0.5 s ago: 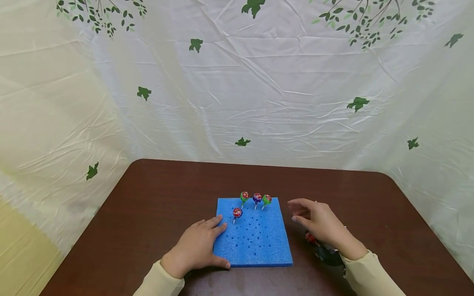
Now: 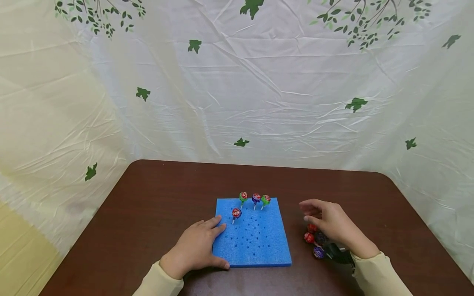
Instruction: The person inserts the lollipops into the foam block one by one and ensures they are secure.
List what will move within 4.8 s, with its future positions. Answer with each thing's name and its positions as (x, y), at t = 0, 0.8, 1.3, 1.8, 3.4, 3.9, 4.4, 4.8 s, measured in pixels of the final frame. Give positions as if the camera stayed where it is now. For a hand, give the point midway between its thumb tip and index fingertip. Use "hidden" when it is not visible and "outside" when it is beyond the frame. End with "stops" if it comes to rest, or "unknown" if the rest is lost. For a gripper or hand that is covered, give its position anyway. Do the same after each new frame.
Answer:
red lollipop: (312, 228) (313, 225) (312, 225) (306, 212) (284, 206) (260, 203) (252, 207) (250, 209)
right hand: (308, 210) (313, 219) (312, 221) (309, 210) (288, 204) (266, 201) (259, 205) (258, 206)

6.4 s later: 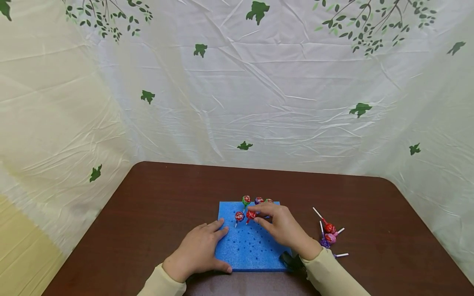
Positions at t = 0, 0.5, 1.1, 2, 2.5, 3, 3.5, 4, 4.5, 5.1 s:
red lollipop: (329, 227) (329, 227) (329, 227) (329, 227) (329, 227) (322, 226) (321, 222) (314, 215) (304, 216) (283, 208)
right hand: (259, 212) (259, 212) (267, 211) (330, 212) (332, 221) (326, 222) (326, 220) (319, 216) (309, 215) (289, 207)

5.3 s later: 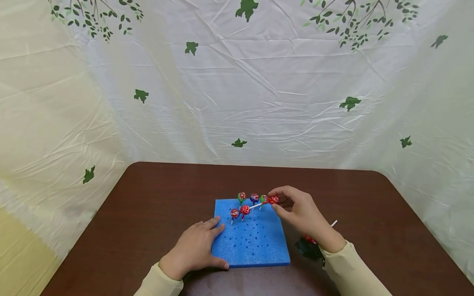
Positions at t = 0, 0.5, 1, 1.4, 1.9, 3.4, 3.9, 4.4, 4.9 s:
red lollipop: (273, 200) (271, 201) (266, 206) (263, 209) (263, 210) (260, 212) stops
right hand: (279, 201) (277, 202) (272, 205) (271, 207) (270, 209) (267, 211) stops

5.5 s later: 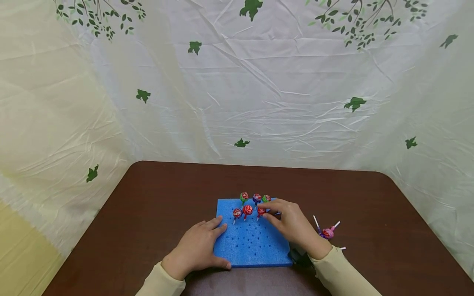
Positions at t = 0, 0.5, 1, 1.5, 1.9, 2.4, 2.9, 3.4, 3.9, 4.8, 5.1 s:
purple lollipop: hidden hidden hidden (321, 237) (321, 237) (320, 237) (308, 228) (303, 225) (303, 224) (302, 216) (300, 215)
right hand: (268, 210) (269, 210) (280, 206) (311, 211) (317, 220) (322, 229) (315, 221) (311, 220) (309, 223) (309, 216) (307, 215)

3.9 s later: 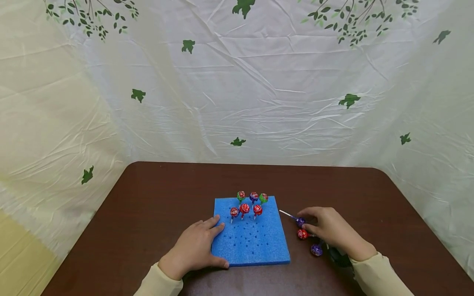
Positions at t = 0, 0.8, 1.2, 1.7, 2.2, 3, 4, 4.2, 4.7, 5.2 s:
purple lollipop: (300, 221) (299, 213) (297, 212) (292, 208) (289, 205) (284, 208) (245, 220) (243, 223) (240, 226) (239, 226)
right hand: (306, 220) (306, 213) (304, 213) (297, 208) (294, 206) (290, 207) (253, 218) (247, 222) (246, 224) (245, 225)

